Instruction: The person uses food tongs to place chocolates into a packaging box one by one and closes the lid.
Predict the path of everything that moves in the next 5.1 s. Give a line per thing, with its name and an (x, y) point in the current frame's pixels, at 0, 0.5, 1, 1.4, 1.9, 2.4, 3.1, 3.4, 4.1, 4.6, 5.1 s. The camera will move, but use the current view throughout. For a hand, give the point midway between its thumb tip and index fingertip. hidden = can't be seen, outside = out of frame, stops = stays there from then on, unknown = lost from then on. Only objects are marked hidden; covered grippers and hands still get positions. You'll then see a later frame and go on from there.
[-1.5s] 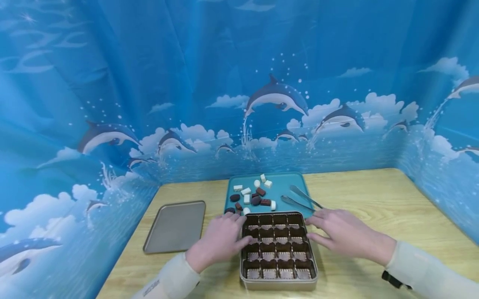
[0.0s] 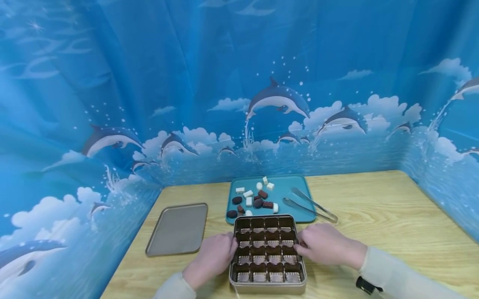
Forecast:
square metal chocolate box: (267, 252) (256, 252) stops
metal food tongs: (310, 205) (310, 205) (310, 205) (310, 205) (310, 205) (304, 203) (302, 204) (296, 209) (296, 210) (296, 210) (295, 205)
left hand: (233, 244) (224, 244) stops
right hand: (301, 250) (289, 250) (287, 250) (293, 239) (307, 205) (309, 205) (306, 206) (300, 212) (298, 216) (300, 216) (300, 208)

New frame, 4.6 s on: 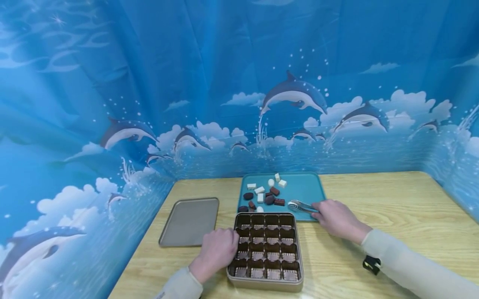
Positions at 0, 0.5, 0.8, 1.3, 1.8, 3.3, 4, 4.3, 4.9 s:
metal food tongs: (313, 210) (315, 205) (314, 210) (310, 219) (309, 221) (306, 203) (295, 201) (285, 204) (281, 204)
oval white chocolate: (292, 204) (293, 198) (289, 204) (285, 216) (285, 219) (286, 226) stops
right hand: (313, 215) (313, 207) (313, 212) (310, 222) (309, 226) (305, 205) (293, 204) (283, 205) (278, 205)

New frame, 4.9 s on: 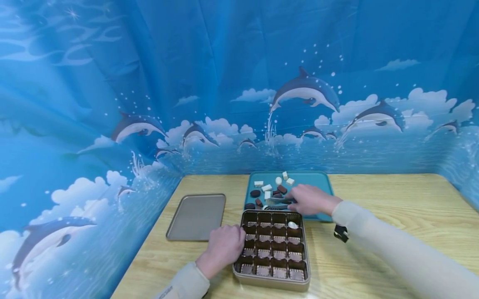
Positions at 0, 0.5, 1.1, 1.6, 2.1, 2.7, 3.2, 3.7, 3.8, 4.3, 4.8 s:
metal food tongs: (289, 203) (290, 201) (289, 200) (284, 200) (290, 197) (303, 199) (305, 214) (302, 208) (300, 205) (290, 195) (284, 194)
oval white chocolate: (266, 208) (266, 204) (262, 203) (262, 204) (266, 198) (275, 201) (277, 217) (280, 223) stops
right hand: (285, 204) (286, 203) (285, 203) (282, 204) (287, 199) (300, 200) (304, 216) (300, 208) (298, 205) (288, 197) (285, 199)

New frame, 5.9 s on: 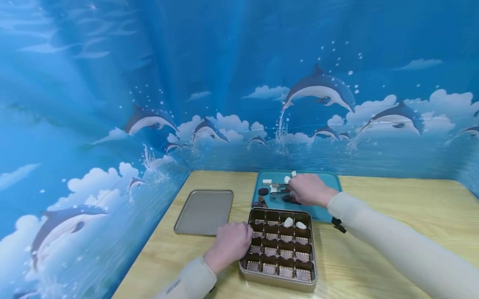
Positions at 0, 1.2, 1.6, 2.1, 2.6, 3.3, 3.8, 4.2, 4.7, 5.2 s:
metal food tongs: (291, 191) (301, 195) (299, 203) (293, 211) (294, 207) (297, 183) (292, 181) stops
rectangular white chocolate: (273, 190) (277, 194) (275, 203) (269, 213) (272, 221) stops
right hand: (294, 196) (299, 196) (298, 203) (292, 213) (292, 208) (295, 187) (293, 184) stops

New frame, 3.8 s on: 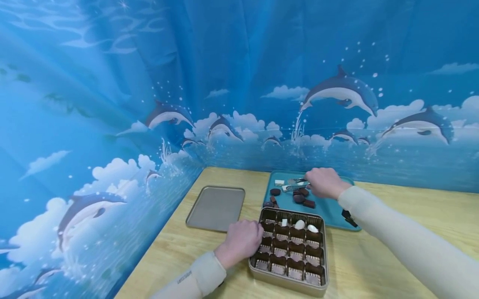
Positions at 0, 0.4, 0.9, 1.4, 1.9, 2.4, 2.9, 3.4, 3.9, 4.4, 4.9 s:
metal food tongs: (306, 183) (305, 183) (306, 183) (307, 186) (296, 201) (290, 209) (294, 207) (316, 196) (332, 199) (334, 202) (334, 202)
rectangular white chocolate: (286, 188) (286, 187) (286, 186) (281, 188) (272, 205) (267, 216) (269, 221) stops
right hand: (306, 187) (305, 186) (305, 185) (305, 187) (299, 204) (294, 215) (296, 209) (313, 196) (330, 200) (333, 203) (333, 204)

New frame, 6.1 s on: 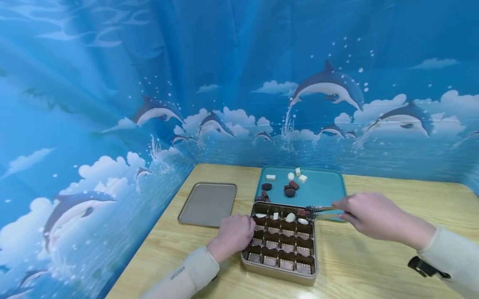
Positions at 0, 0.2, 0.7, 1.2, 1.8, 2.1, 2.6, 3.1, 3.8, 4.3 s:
metal food tongs: (334, 213) (337, 219) (335, 224) (328, 206) (303, 194) (288, 194) (285, 195) (289, 191) (288, 194) (287, 196)
rectangular brown chocolate: (303, 213) (304, 220) (303, 230) stops
right hand: (334, 213) (336, 221) (334, 227) (326, 207) (300, 195) (289, 197) (287, 201) (291, 195) (291, 200) (291, 202)

